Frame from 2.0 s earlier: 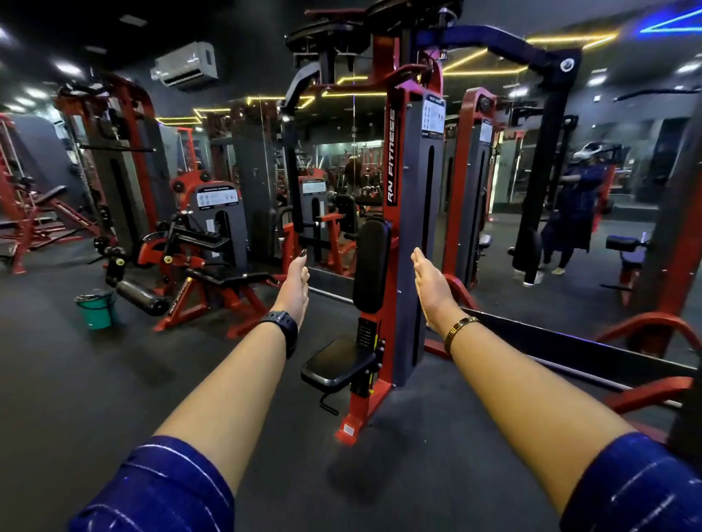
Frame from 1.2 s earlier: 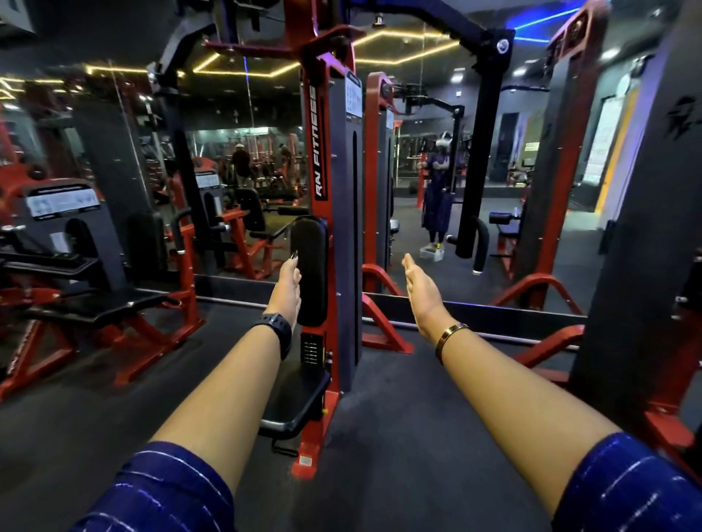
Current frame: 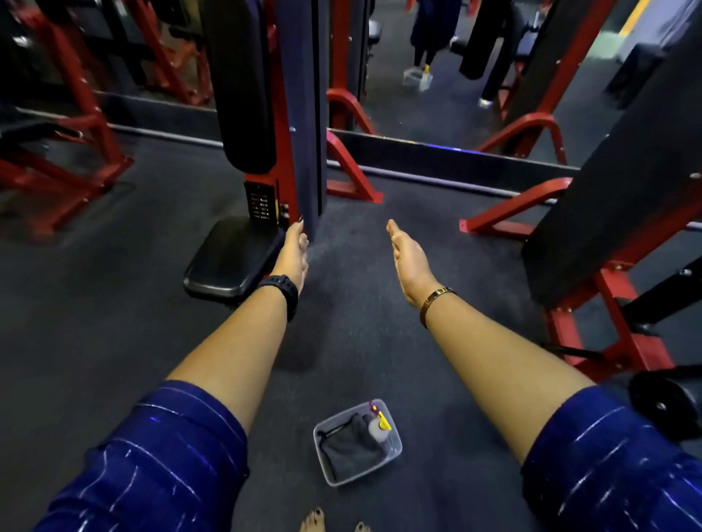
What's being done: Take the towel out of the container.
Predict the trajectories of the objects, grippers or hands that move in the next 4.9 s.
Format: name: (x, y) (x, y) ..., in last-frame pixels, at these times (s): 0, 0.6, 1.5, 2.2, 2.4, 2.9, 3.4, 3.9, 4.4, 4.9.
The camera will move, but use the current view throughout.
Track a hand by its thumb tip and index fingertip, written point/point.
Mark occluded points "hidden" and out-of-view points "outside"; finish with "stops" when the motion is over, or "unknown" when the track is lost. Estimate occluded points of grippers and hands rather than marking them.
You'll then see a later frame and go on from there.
grey and green towel: (350, 448) (350, 448) (350, 448) (350, 448) (350, 448) (352, 449) (354, 444) (357, 427) (351, 395) (344, 333)
left hand: (302, 222)/(305, 233) (316, 291)/(317, 300) (327, 369)/(326, 382) (336, 420)/(338, 427) (343, 424)/(344, 436) (344, 441)/(334, 454) (348, 445)/(343, 457) (345, 423)/(347, 440) (334, 385)/(324, 389) (329, 319)/(314, 313)
right hand: (394, 235)/(389, 224) (377, 301)/(375, 296) (358, 379)/(355, 386) (360, 429)/(363, 428) (367, 442)/(371, 446) (373, 454)/(385, 451) (360, 441)/(359, 445) (368, 428)/(361, 423) (369, 394)/(368, 385) (365, 323)/(372, 323)

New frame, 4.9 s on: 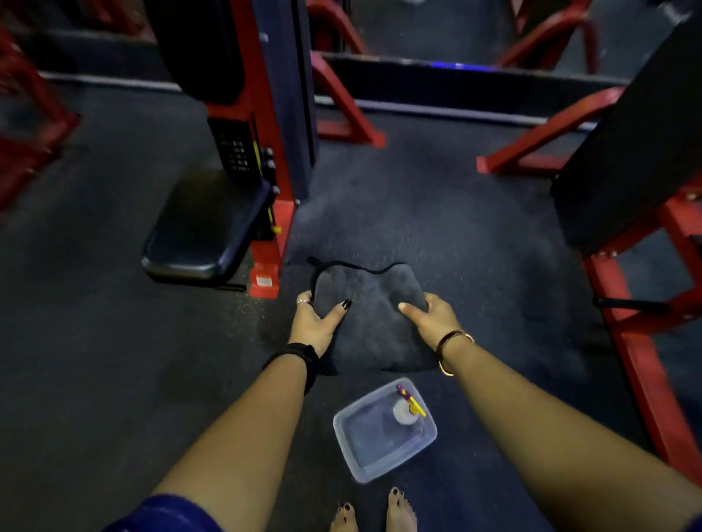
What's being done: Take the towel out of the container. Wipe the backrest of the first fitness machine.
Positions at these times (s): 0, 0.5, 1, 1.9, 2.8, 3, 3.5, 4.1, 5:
grey and green towel: (371, 318) (368, 132) hidden hidden hidden hidden outside outside outside
left hand: (346, 299)/(322, 290) (299, 77)/(288, 97) unknown
right hand: (399, 299)/(407, 297) (449, 98)/(459, 102) unknown

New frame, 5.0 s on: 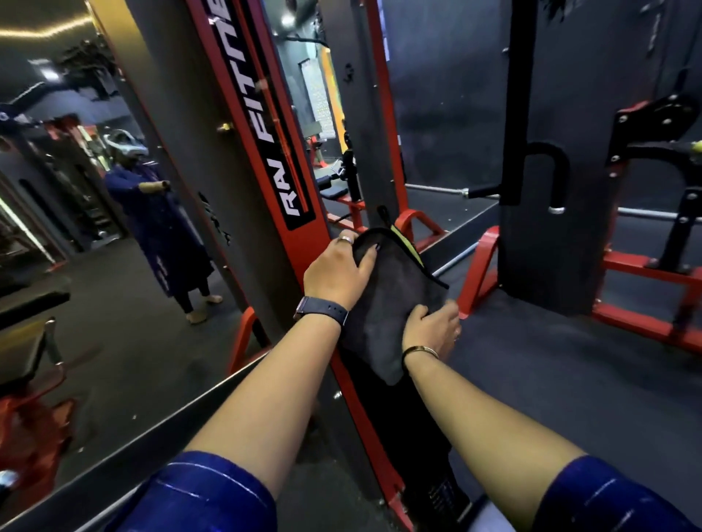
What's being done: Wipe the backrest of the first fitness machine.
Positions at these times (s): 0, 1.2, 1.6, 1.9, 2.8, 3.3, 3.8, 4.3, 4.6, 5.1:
grey and green towel: (391, 303) (390, 354) (401, 336) (412, 364) (401, 339) (401, 356) (409, 398) (426, 394) (427, 402) (427, 402)
left hand: (371, 243)/(354, 239) (366, 280)/(384, 263) (368, 287)/(387, 273) (366, 286)/(383, 280) (370, 287)/(384, 284) (369, 286)/(383, 285) (370, 287)/(384, 287) (398, 289)/(413, 293) (401, 281)/(415, 291) (397, 299)/(417, 301)
right hand: (425, 312)/(443, 304) (359, 338)/(401, 308) (377, 306)/(417, 282) (395, 324)/(432, 307) (377, 307)/(419, 284) (395, 308)/(429, 304) (405, 355)/(428, 356) (421, 349)/(444, 349) (425, 355)/(443, 354) (422, 362)/(449, 362)

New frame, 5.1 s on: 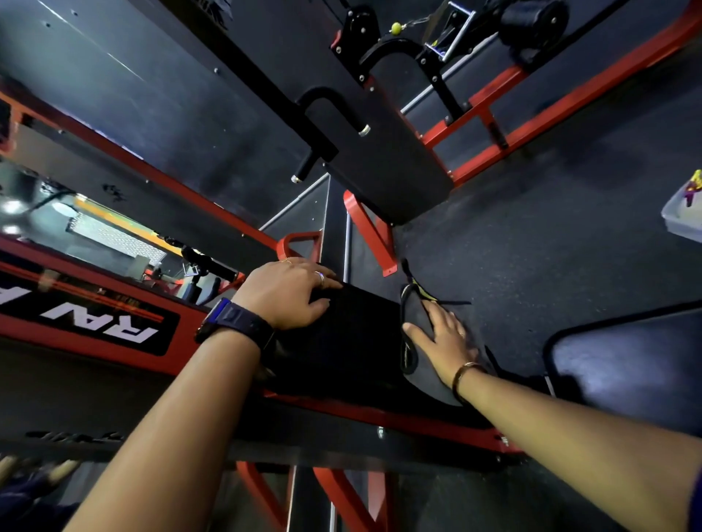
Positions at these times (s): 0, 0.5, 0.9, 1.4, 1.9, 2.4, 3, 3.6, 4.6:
grey and green towel: (443, 348) (450, 350) (425, 338) (466, 375) (481, 372) (447, 353) (382, 319) (455, 370) (376, 304)
left hand: (329, 297)/(345, 281) (328, 299)/(345, 287) (330, 299)/(347, 287) (346, 324)/(369, 300) (371, 325)/(388, 297) (356, 327)/(361, 288) (320, 316)/(320, 307) (317, 310)/(319, 304) (311, 303)/(313, 296)
right hand: (405, 324)/(422, 299) (410, 328)/(424, 298) (387, 322)/(401, 287) (433, 350)/(446, 322) (444, 345)/(455, 318) (410, 321)/(419, 293) (342, 299)/(342, 263) (425, 339)/(435, 311) (338, 289)/(334, 261)

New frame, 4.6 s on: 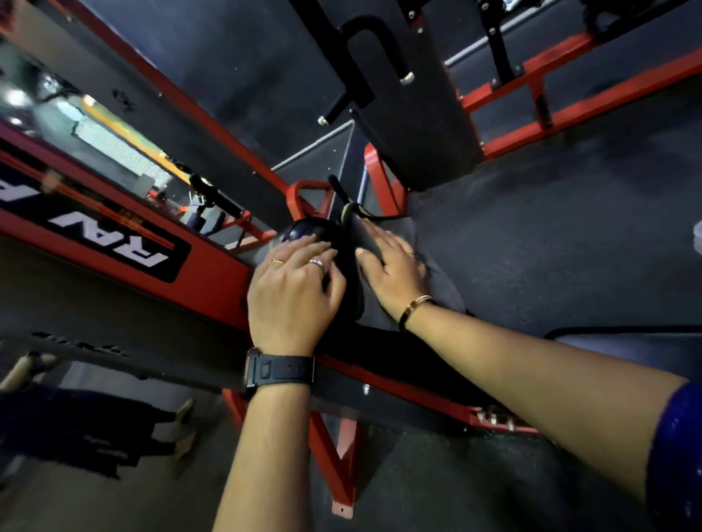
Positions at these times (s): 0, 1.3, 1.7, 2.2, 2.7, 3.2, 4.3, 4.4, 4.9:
grey and green towel: (393, 270) (322, 244) (343, 241) (418, 284) (410, 282) (412, 287) (464, 322) (480, 339) (481, 337)
left hand: (330, 258)/(333, 251) (277, 295)/(257, 278) (302, 297)/(267, 287) (297, 299)/(268, 279) (305, 244)/(306, 214) (324, 242)/(350, 223) (386, 280)/(403, 268) (387, 279)/(404, 268) (391, 308)/(419, 286)
right hand: (358, 248)/(356, 218) (273, 249)/(243, 233) (311, 226)/(299, 202) (392, 270)/(392, 248) (390, 265)/(386, 245) (382, 259)/(380, 235) (441, 306)/(451, 281) (459, 320)/(471, 297) (463, 324)/(477, 302)

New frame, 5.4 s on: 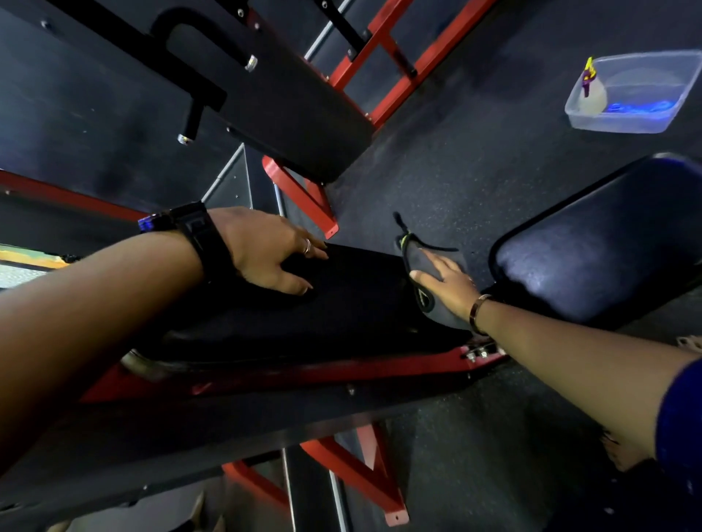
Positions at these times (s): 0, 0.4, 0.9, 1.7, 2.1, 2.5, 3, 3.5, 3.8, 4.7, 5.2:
grey and green towel: (439, 285) (431, 303) (387, 305) (229, 248) (211, 246) (202, 226) (170, 239) (141, 264) (103, 305) (119, 303) (267, 240)
left hand: (315, 287)/(339, 252) (315, 287)/(336, 253) (245, 263)/(264, 235) (101, 263)/(127, 237) (90, 268)/(119, 250) (79, 288)/(108, 262) (180, 337)/(129, 342) (306, 344)/(259, 376) (311, 342)/(266, 374) (310, 347)/(266, 371) (210, 348)/(160, 383)
right hand: (412, 273)/(421, 248) (393, 280)/(413, 256) (337, 289)/(355, 252) (154, 249)/(165, 197) (145, 251)/(135, 200) (135, 229)/(141, 210) (99, 254)/(93, 253) (97, 292)/(72, 293) (122, 358)/(80, 368) (151, 354)/(101, 353) (230, 223)/(211, 206)

